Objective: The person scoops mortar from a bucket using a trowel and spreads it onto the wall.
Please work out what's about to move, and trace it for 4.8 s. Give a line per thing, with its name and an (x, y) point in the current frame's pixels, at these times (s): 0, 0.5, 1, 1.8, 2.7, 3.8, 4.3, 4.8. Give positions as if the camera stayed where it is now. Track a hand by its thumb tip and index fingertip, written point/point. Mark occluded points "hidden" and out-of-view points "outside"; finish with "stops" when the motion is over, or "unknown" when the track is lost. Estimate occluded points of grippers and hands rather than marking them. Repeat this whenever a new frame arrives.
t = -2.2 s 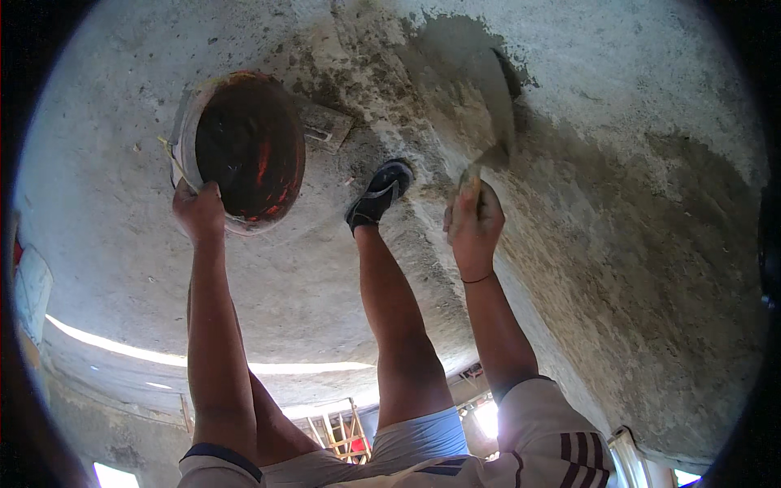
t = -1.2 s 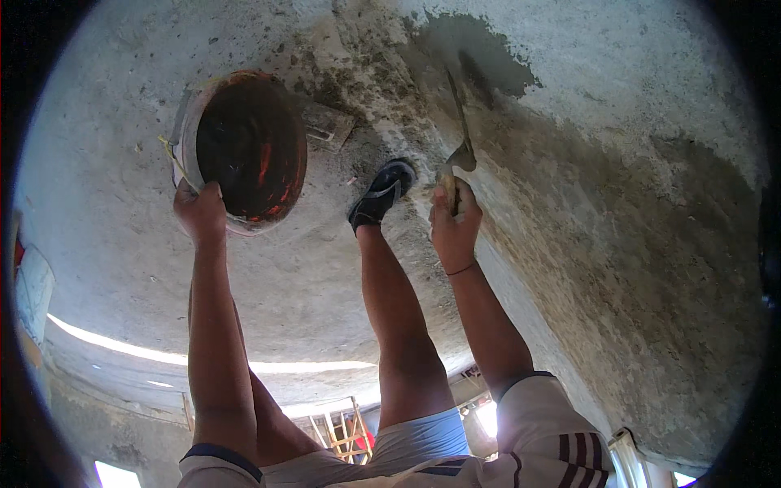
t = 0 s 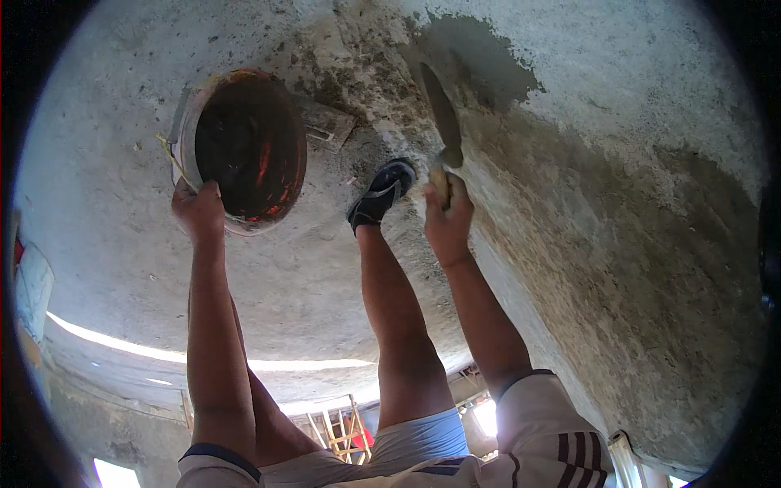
pointed trowel with wooden handle: (447, 129) (492, 124) (456, 104) (434, 94) (581, 179) (583, 186) (554, 168) (523, 152)
right hand: (435, 185)/(445, 175) (454, 181)/(465, 172) (428, 159)/(438, 153) (410, 149)/(423, 141) (500, 223)/(505, 201) (516, 240)/(505, 216) (498, 232)/(492, 218) (497, 225)/(486, 218)

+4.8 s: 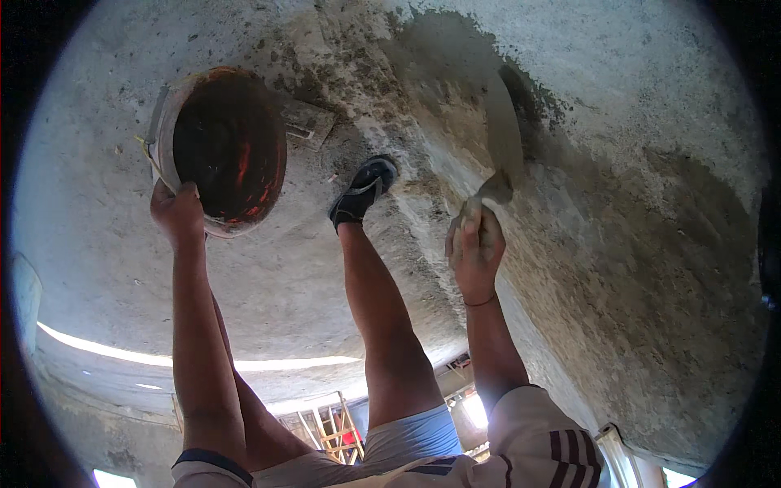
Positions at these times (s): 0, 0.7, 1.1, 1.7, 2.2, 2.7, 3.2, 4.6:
pointed trowel with wooden handle: (503, 149) (518, 183) (527, 196) (476, 147) (502, 162) (498, 168) (489, 160) (236, 127)
right hand: (477, 224)/(466, 216) (457, 224)/(457, 227) (458, 231)/(458, 231) (442, 203)/(451, 203) (443, 215)/(446, 218) (450, 222)/(449, 222) (452, 218)/(452, 215) (279, 174)/(279, 148)

